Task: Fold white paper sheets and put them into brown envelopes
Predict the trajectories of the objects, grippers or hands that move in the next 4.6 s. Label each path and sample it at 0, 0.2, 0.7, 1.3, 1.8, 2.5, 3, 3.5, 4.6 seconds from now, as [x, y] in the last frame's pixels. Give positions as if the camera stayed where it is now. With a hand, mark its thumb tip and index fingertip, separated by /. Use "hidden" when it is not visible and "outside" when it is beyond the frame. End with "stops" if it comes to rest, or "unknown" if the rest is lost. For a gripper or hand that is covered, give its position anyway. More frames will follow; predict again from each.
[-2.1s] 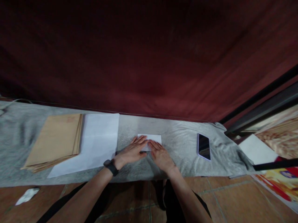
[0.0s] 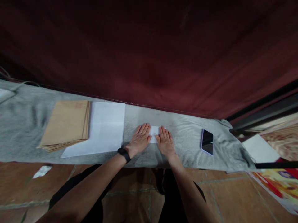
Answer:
folded white paper: [154, 134] [153, 134] [152, 133] [154, 134] [163, 128] [152, 134] stops
left hand: [150, 137]/[150, 127] [148, 136]/[148, 127] [145, 132]/[146, 123] [146, 130]/[144, 122] [152, 128]/[150, 123] [143, 127]/[146, 120] [156, 138]/[153, 128] [151, 143]/[149, 130] [151, 139]/[154, 129]
right hand: [157, 137]/[160, 129] [160, 137]/[163, 129] [155, 140]/[159, 130] [147, 148]/[155, 131] [168, 128]/[160, 127] [152, 138]/[153, 130] [154, 137]/[155, 129] [164, 135]/[164, 129] [153, 135]/[154, 128]

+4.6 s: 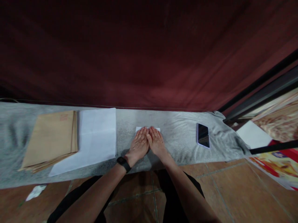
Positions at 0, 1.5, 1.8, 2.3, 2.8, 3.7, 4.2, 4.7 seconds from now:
left hand: [147, 141]/[149, 130] [145, 141]/[145, 130] [150, 141]/[150, 131] [149, 142]/[148, 131] [146, 141]/[146, 131] [141, 139]/[140, 130] stops
right hand: [148, 137]/[149, 129] [149, 140]/[150, 131] [151, 140]/[150, 131] [155, 139]/[156, 130] [150, 137]/[151, 129] [150, 138]/[154, 130] [153, 139]/[156, 130] [151, 137]/[153, 128]

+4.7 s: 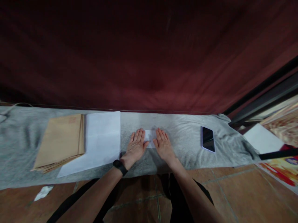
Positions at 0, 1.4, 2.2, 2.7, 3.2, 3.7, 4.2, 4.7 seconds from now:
left hand: [147, 142]/[144, 132] [145, 142]/[143, 132] [144, 139]/[143, 132] [141, 136]/[144, 128] [142, 136]/[145, 128] [143, 137]/[146, 138] [143, 151]/[149, 150] [150, 147]/[148, 136]
right hand: [154, 141]/[156, 132] [159, 141]/[163, 132] [158, 141]/[159, 132] [161, 138]/[161, 132] [162, 134]/[160, 134] [165, 140]/[159, 140] [154, 145]/[150, 138] [153, 146]/[153, 137]

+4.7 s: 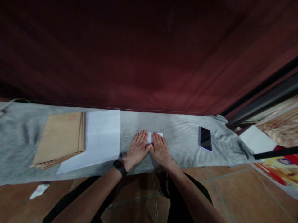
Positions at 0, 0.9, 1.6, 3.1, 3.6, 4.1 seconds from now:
left hand: [150, 146]/[148, 135] [145, 146]/[142, 135] [148, 153]/[149, 141] [152, 144]/[147, 135] [145, 146]/[141, 136] [145, 148]/[141, 136]
right hand: [152, 145]/[152, 135] [150, 148]/[150, 138] [154, 147]/[157, 137] [152, 146]/[152, 137] [160, 145]/[162, 136] [150, 146]/[151, 137]

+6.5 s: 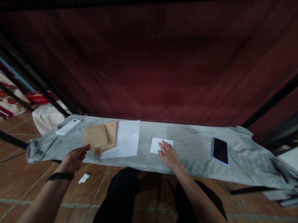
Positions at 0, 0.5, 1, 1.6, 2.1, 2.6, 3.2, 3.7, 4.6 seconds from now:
brown envelope: [119, 126] [127, 120] [140, 130] [132, 132] stops
right hand: [160, 152]/[160, 144] [160, 151]/[160, 144] [160, 151]/[160, 143] [159, 152]/[160, 144] [163, 151]/[161, 142] [166, 149]/[168, 142] [160, 148]/[161, 141] [166, 149]/[168, 141] [171, 151]/[172, 143]

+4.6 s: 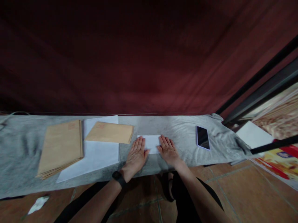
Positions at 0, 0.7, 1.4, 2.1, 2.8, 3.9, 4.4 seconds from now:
brown envelope: [110, 133] [110, 133] [110, 133] [110, 133] [110, 133] [127, 139] [131, 137]
left hand: [148, 151]/[144, 139] [146, 151]/[144, 140] [148, 153]/[150, 143] [149, 154]/[150, 144] [126, 146]/[122, 134] [136, 152]/[135, 128] [134, 145]/[141, 130]
right hand: [159, 147]/[160, 138] [148, 149]/[148, 140] [153, 149]/[154, 139] [161, 146]/[161, 137] [139, 138]/[136, 136] [147, 140]/[150, 141] [149, 140]/[150, 138]

